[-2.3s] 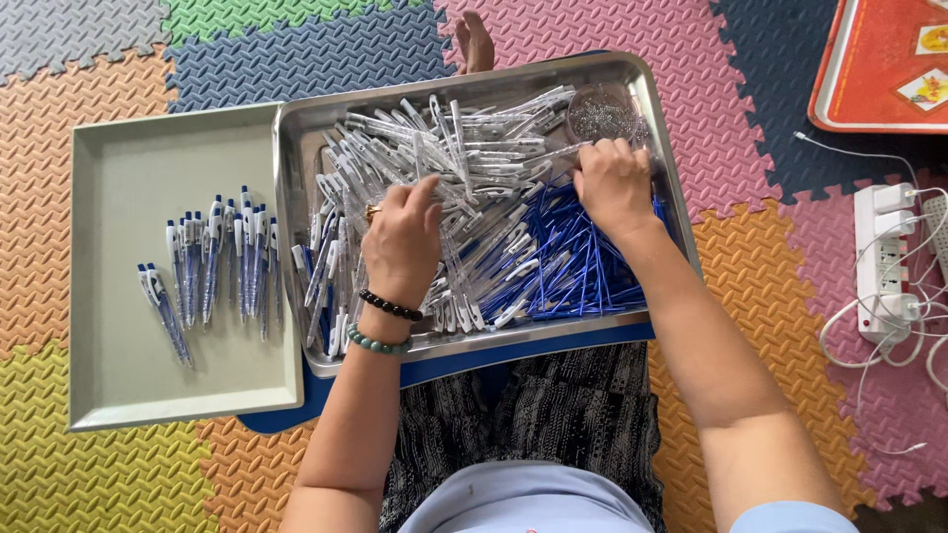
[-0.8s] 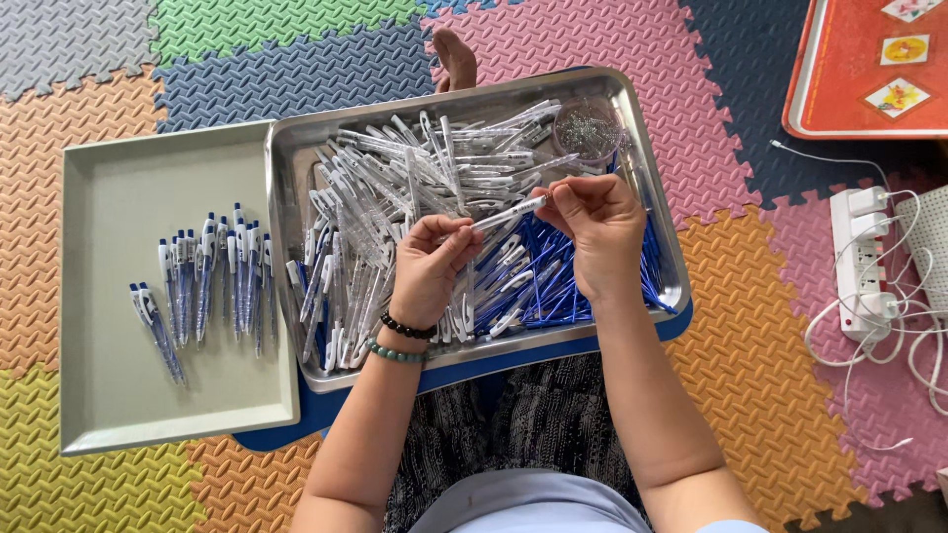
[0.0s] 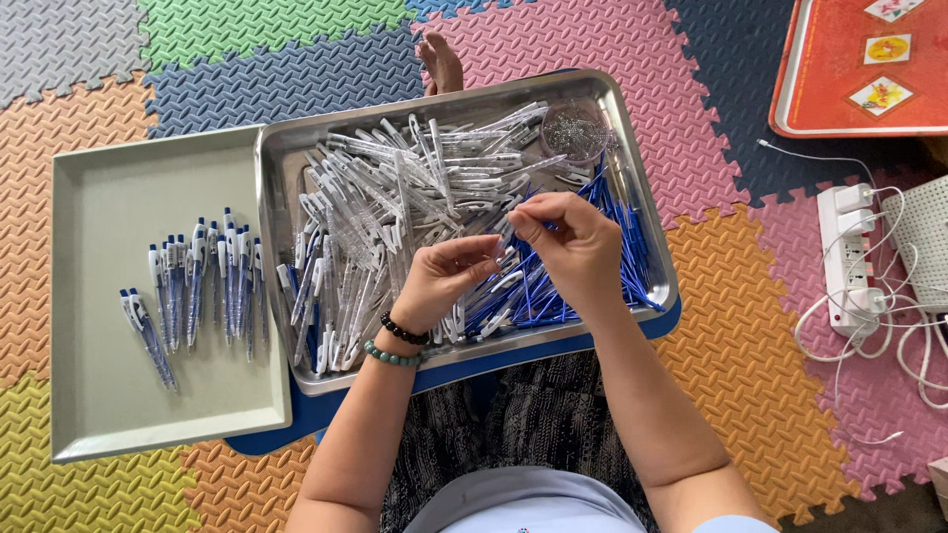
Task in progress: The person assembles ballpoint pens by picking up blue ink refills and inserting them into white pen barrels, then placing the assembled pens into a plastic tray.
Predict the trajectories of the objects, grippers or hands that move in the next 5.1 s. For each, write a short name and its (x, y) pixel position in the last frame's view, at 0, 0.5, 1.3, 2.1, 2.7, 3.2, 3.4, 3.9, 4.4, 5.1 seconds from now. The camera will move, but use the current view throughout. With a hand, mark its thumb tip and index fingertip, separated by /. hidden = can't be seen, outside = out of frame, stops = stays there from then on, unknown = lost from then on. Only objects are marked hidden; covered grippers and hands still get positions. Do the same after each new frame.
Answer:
clear pen barrel with white clip: (502, 241) (484, 222) (483, 227) (493, 238) (501, 238) (497, 234) (496, 233) (478, 236) stops
blue ink refill: hidden hidden (568, 257) (550, 212) (555, 201) (521, 181) hidden hidden hidden hidden
left hand: (501, 266)/(498, 236) (486, 257)/(482, 224) (481, 252)/(479, 221) (497, 263)/(489, 232) (499, 258)/(497, 228) (494, 258)/(492, 226) (491, 257)/(490, 225) (479, 252)/(477, 219) stops
right hand: (515, 216)/(528, 211) (607, 221)/(609, 220) (584, 249)/(588, 252) (562, 202)/(567, 207) (539, 204)/(555, 178) (511, 182)/(533, 139) (501, 191)/(497, 188) (611, 155)/(616, 154) (539, 209)/(539, 207) (535, 201)/(537, 192)

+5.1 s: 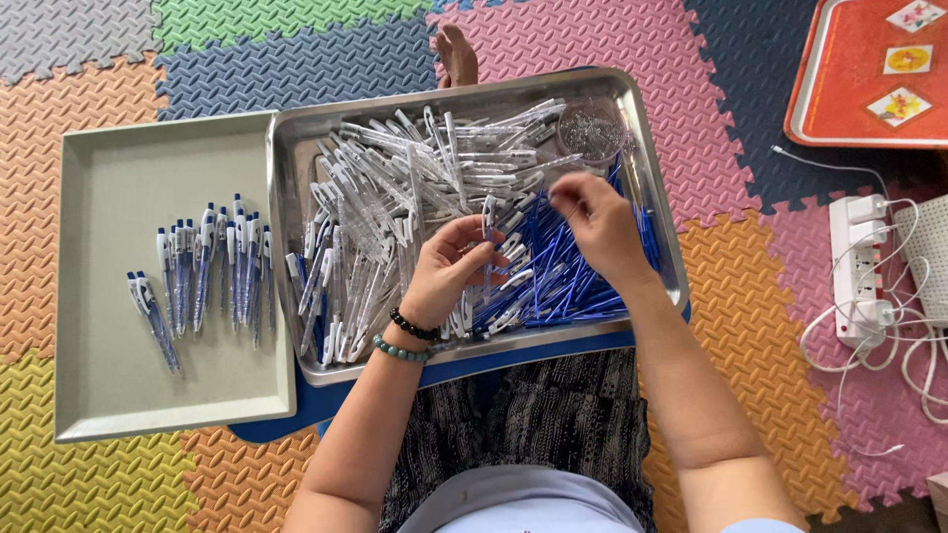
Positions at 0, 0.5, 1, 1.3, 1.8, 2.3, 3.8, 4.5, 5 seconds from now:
blue pen push button: (545, 198) (513, 221) (514, 219) (535, 189) (529, 192) (527, 193) (527, 194) (517, 211) (516, 212)
left hand: (490, 247)/(491, 221) (498, 253)/(496, 226) (497, 252)/(500, 228) (505, 258)/(508, 233) stops
right hand: (549, 198)/(550, 190) (515, 219)/(522, 198) (522, 208)/(526, 194) (544, 174)/(553, 165) (523, 190)/(539, 177) (519, 193)/(534, 182) (520, 187)/(534, 179) (517, 196)/(523, 196) (515, 201)/(521, 207)

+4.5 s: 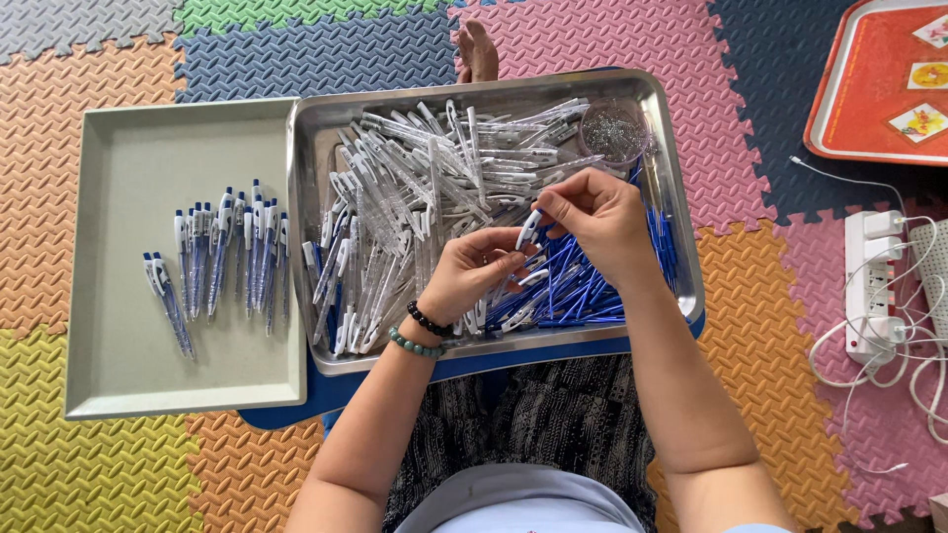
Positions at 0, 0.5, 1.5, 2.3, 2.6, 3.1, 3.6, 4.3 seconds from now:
clear pen barrel with white clip: (524, 238) (524, 238) (480, 229) (223, 222) (218, 245) stops
clear pen barrel with white clip: hidden hidden hidden hidden hidden (491, 262) (486, 228) (481, 205)
pile of blue ink refills: (595, 266) (595, 266) (595, 266) (605, 261) (610, 261) (609, 268) (613, 261) (616, 250)
left hand: (525, 258)/(528, 231) (525, 257)/(528, 231) (480, 238)/(476, 193) (245, 248)/(230, 223) (421, 242)/(423, 231) (479, 286)/(476, 275) (462, 232)/(439, 219) (470, 173)/(465, 158)
right hand: (541, 193)/(546, 194) (539, 198)/(543, 205) (582, 184)/(579, 182) (546, 258)/(553, 236) (536, 224)/(530, 205) (571, 240)/(576, 219) (538, 270)/(537, 233) (508, 276)/(520, 215)

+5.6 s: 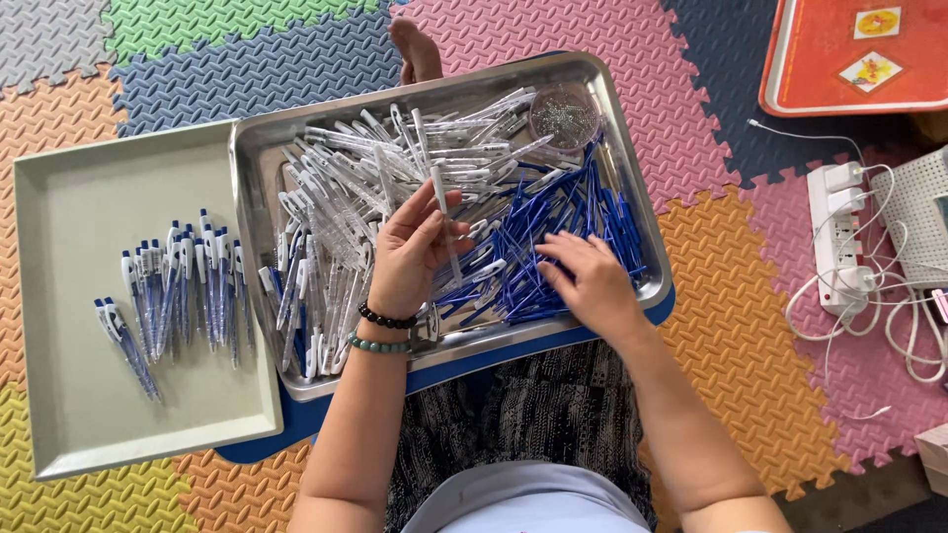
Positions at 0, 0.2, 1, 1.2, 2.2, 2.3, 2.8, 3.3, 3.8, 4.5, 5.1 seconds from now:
clear pen barrel with white clip: (446, 222) (443, 222) (450, 224) (452, 225) (469, 235) (471, 236) (473, 240) (479, 241) (476, 234) (460, 219) (457, 218)
small metal spring: hidden hidden hidden hidden (488, 172) (474, 177) (472, 186) (488, 196) hidden hidden hidden
pile of blue ink refills: (560, 244) (533, 250) stops
left hand: (437, 217)/(434, 180) (434, 216)/(429, 179) (441, 216)/(443, 180) (442, 218)/(445, 184) (465, 230)/(469, 198) (465, 233)/(472, 200) (470, 235)/(478, 202) (474, 242)/(486, 210) (468, 236)/(483, 206) (457, 224)/(465, 195) (452, 219)/(460, 193)
right hand: (535, 270)/(532, 251) (578, 216)/(575, 210) (576, 120)/(577, 116) (569, 122)/(567, 119) (493, 149)/(498, 153) (476, 167)/(482, 162) (470, 179)/(476, 175) (484, 191)/(490, 188) (496, 184)/(499, 183) (535, 248)/(531, 235) (547, 257)/(541, 231)

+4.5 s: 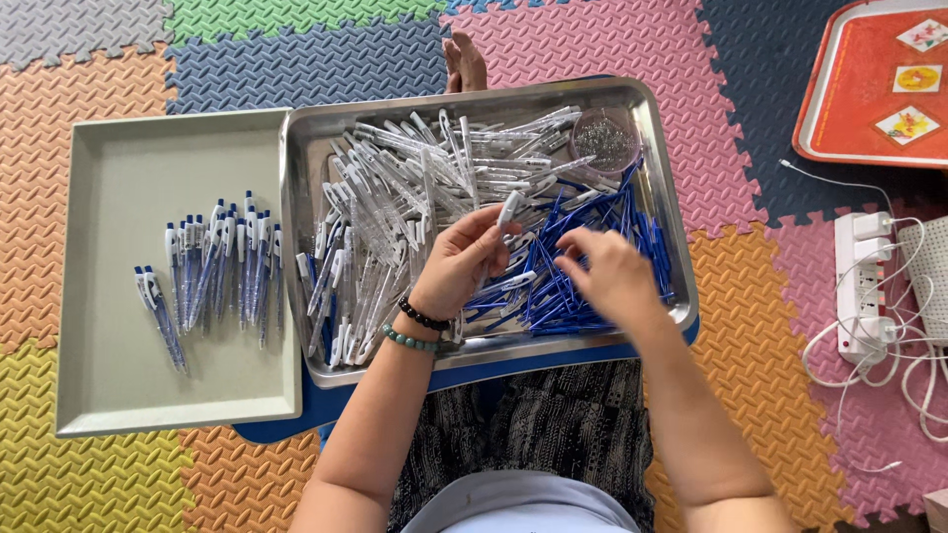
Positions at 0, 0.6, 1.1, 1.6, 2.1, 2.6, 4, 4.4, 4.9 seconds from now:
clear pen barrel with white clip: (499, 227) (496, 225) (509, 235) (514, 242) (513, 243) (506, 240) (492, 232) (492, 230) (479, 228)
blue ink refill: hidden (580, 261) (578, 246) (597, 183) (552, 199) hidden hidden hidden hidden
left hand: (496, 231)/(506, 204) (491, 226)/(501, 201) (521, 253)/(518, 211) (514, 246)/(526, 225) (509, 242)/(524, 224) (501, 235)/(515, 216) (515, 241)/(511, 219) (514, 237)/(513, 219) (477, 216)/(493, 199)
right hand: (566, 263)/(564, 250) (579, 273)/(575, 247) (556, 248)/(560, 230) (623, 164)/(644, 126) (548, 193)/(572, 166) (609, 191)/(613, 182) (525, 236)/(535, 235) (535, 206)/(541, 198) (503, 257)/(505, 245)

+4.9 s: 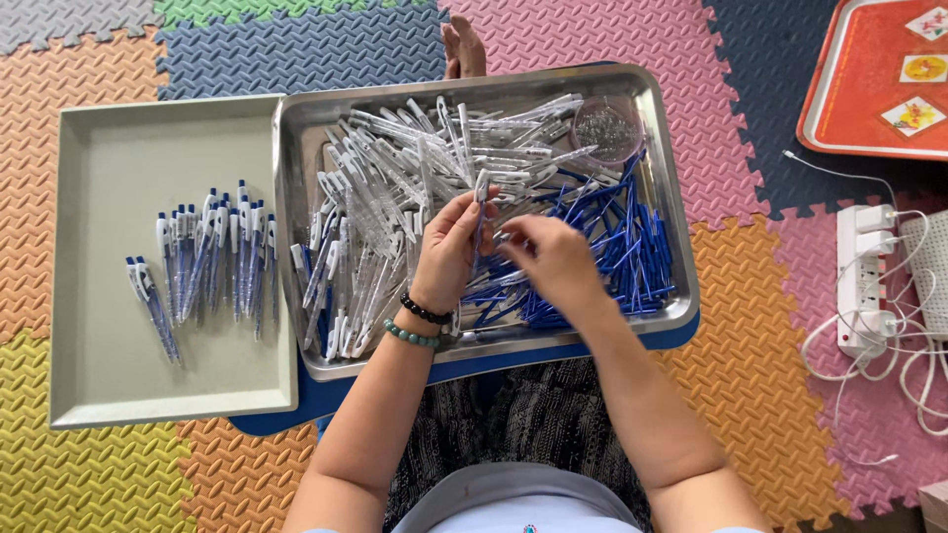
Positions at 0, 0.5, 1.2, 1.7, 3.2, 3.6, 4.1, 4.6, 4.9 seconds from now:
clear pen barrel with white clip: (478, 219) (464, 219) (461, 212) (492, 227) (508, 237) stops
left hand: (476, 206)/(493, 190) (452, 200)/(475, 179) (448, 198)/(470, 174) (491, 217)/(502, 195) (507, 234)/(520, 214) stops
right hand: (503, 249)/(504, 236) (472, 286)/(485, 270) (484, 275)/(486, 273) (546, 187)/(558, 164) (534, 181)/(554, 167) (532, 183)/(544, 169) (535, 180)/(551, 171) stops

